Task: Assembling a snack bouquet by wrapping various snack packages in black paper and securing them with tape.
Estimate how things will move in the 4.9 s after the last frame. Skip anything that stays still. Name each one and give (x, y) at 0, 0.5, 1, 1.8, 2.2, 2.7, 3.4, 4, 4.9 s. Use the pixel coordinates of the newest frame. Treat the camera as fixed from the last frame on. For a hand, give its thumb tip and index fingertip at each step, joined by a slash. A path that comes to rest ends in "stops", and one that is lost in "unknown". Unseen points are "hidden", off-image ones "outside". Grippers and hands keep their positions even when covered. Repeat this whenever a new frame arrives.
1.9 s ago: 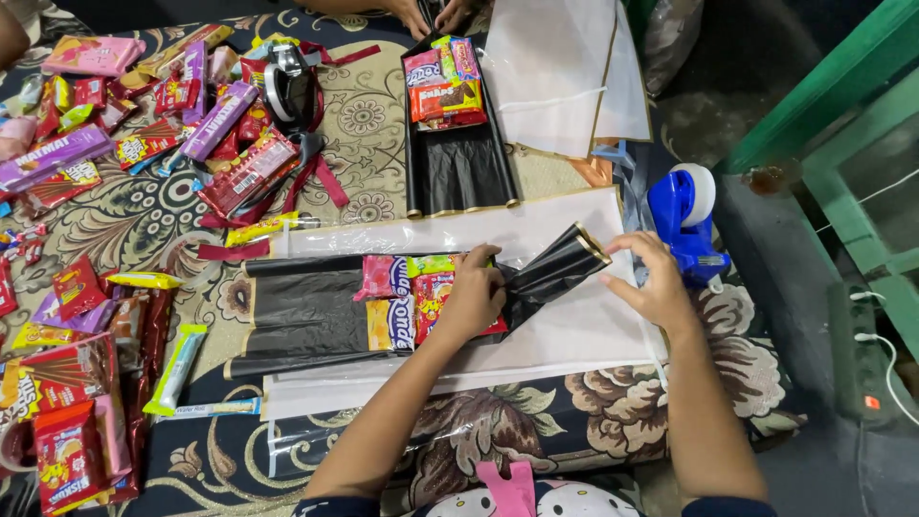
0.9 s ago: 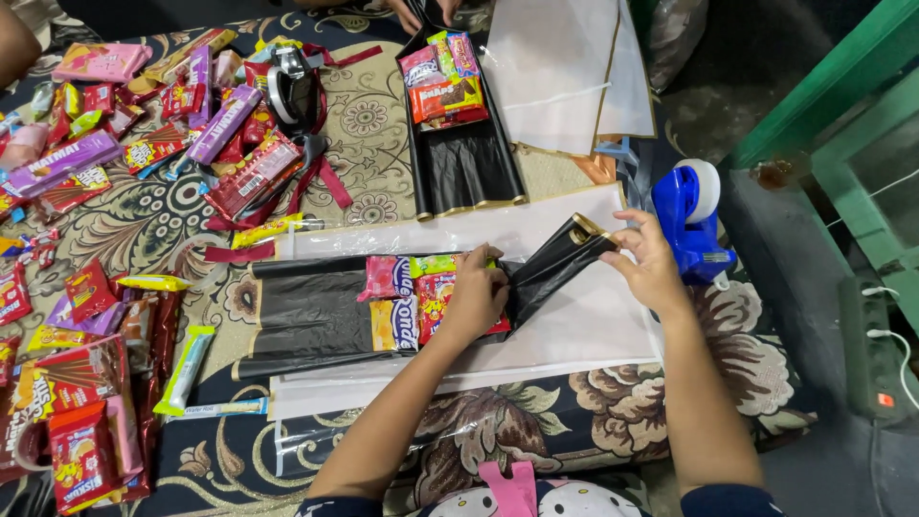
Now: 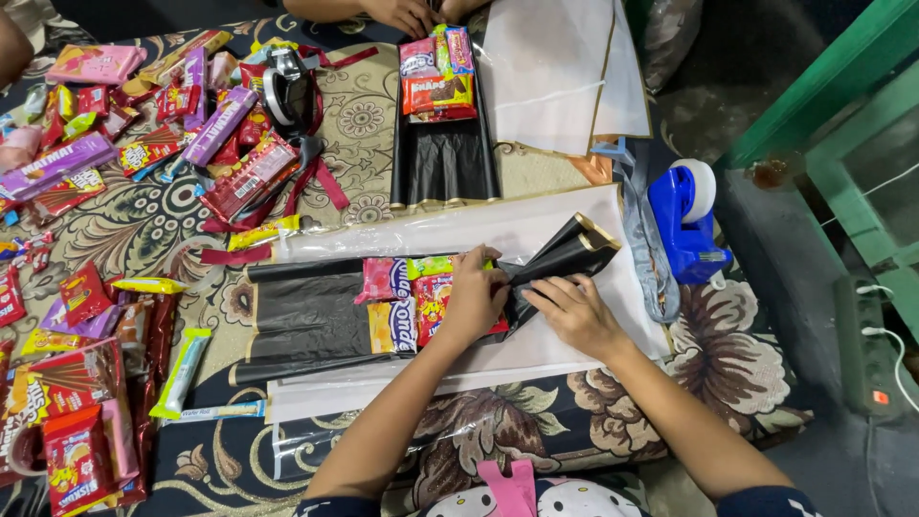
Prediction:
left hand: (506, 289)/(508, 284) (505, 288)/(508, 283) (504, 288)/(508, 283) (505, 299)/(505, 293) (504, 300)/(507, 296) (491, 290)/(493, 273) (488, 274)/(488, 261) (487, 276)/(490, 257) (505, 308)/(498, 277)
right hand: (544, 301)/(525, 292) (517, 298)/(523, 297) (506, 286)/(512, 279) (515, 267)/(520, 273) (512, 288)/(510, 291) (511, 296)/(515, 298) (508, 292)/(510, 297) (508, 293)/(510, 296) (517, 289)/(518, 297)

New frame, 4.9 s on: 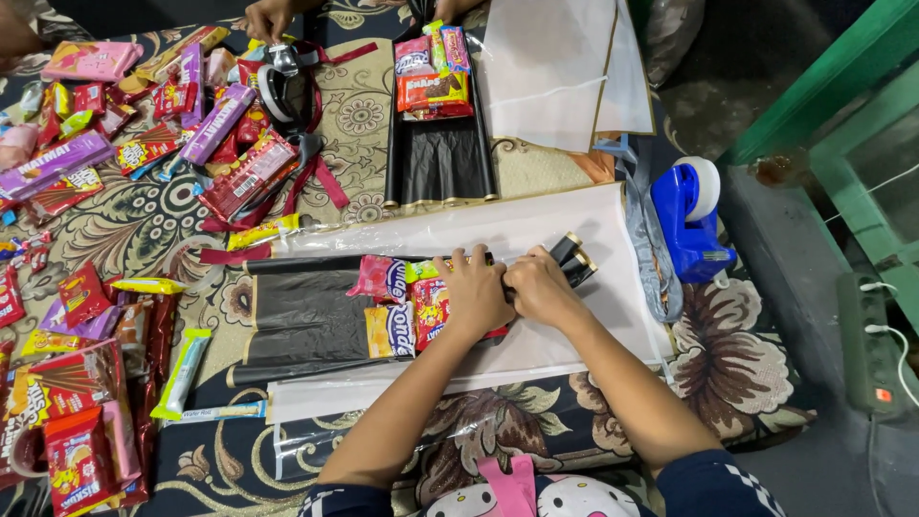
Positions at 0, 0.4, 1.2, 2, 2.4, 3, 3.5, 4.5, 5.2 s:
left hand: (507, 307)/(500, 276) (506, 303)/(498, 282) (503, 305)/(500, 285) (501, 306)/(501, 287) (501, 307)/(500, 286) (500, 306)/(501, 285) (501, 306)/(501, 287) (505, 309)/(501, 284) (494, 293)/(505, 273)
right hand: (519, 288)/(520, 296) (525, 293)/(521, 302) (521, 292)/(519, 303) (583, 292)/(570, 274) (577, 287)/(575, 288) (546, 318)/(550, 300) (573, 301)/(570, 295) (518, 303)/(516, 297) (515, 299)/(518, 304)

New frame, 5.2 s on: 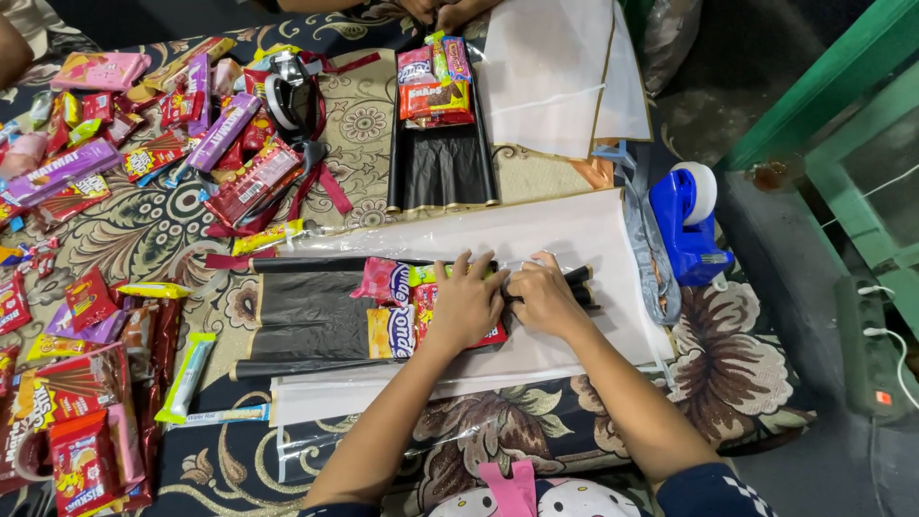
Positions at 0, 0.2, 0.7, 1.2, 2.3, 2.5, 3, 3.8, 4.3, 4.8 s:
strip of clear tape: hidden hidden hidden hidden (707, 242) (708, 248) (708, 269) (707, 272) (702, 293) (542, 297)
left hand: (496, 294)/(507, 275) (509, 308)/(505, 290) (506, 310)/(503, 288) (508, 301)/(502, 292) (501, 307)/(503, 293) stops
right hand: (516, 301)/(520, 306) (519, 300)/(518, 304) (521, 299)/(519, 302) (523, 300)/(522, 305) (713, 247)/(718, 249) (718, 245)/(718, 251) (729, 265)/(728, 274) (730, 297)/(724, 294) (700, 299)/(701, 304) (554, 319)/(554, 310)

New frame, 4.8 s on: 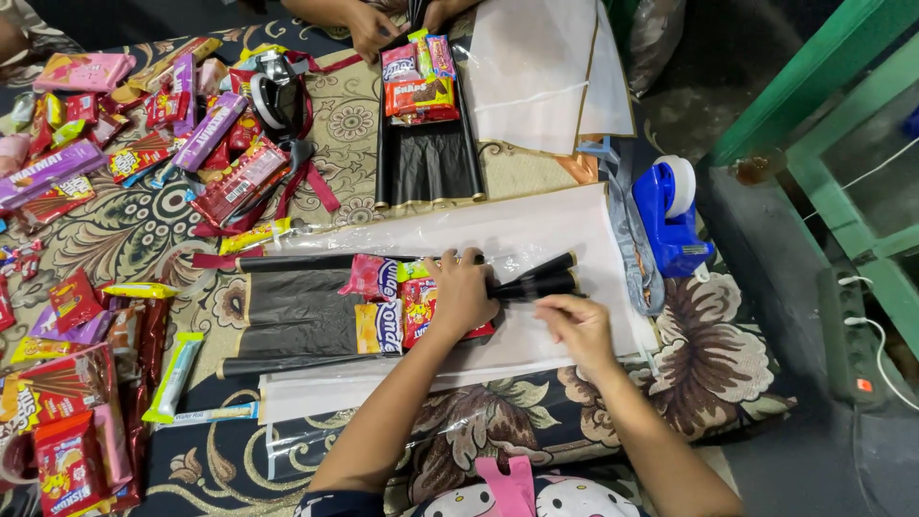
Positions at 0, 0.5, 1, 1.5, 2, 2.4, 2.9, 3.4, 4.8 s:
strip of clear tape: (527, 292) (501, 286) stops
right hand: (539, 313)/(539, 304) (505, 306)/(502, 296) (507, 305)/(506, 293) (502, 301)/(502, 289) (500, 301)/(499, 289) (503, 299)/(499, 288) (497, 305)/(500, 293) (499, 312)/(502, 293) (493, 302)/(490, 295)

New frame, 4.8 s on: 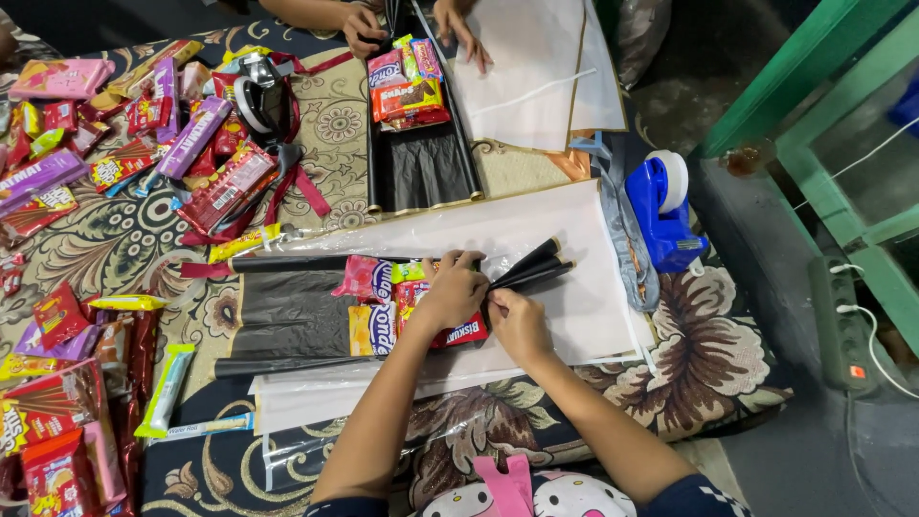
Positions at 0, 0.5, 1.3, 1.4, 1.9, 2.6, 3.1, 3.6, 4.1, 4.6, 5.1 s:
left hand: (486, 290)/(488, 292) (485, 291)/(487, 292) (486, 294)/(491, 288) (485, 294)/(486, 292) (485, 280)/(483, 283) (491, 282)/(490, 281) (479, 267)/(488, 248) (458, 293)/(470, 271) (464, 287)/(465, 265) stops

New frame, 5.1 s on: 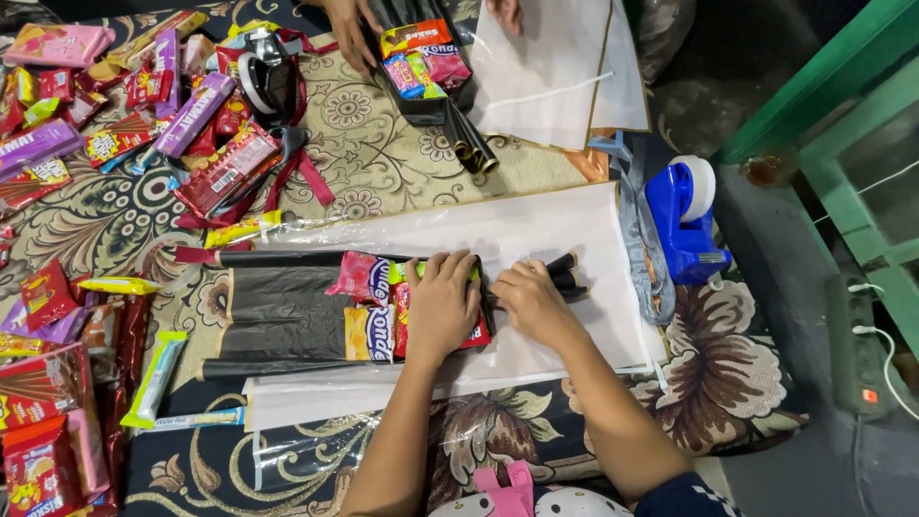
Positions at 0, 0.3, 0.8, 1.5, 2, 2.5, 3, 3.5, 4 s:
left hand: (475, 283)/(476, 259) (484, 283)/(475, 259) (479, 284)/(474, 260) (478, 283)/(475, 261) (478, 284)/(476, 261) (488, 307)/(486, 290) stops
right hand: (498, 296)/(496, 301) (500, 304)/(494, 298) (495, 294)/(494, 303) (494, 291)/(498, 302) (493, 292)/(493, 300) (547, 309)/(545, 288) (554, 297)/(545, 288) (540, 304)/(533, 287) (536, 306)/(526, 288)

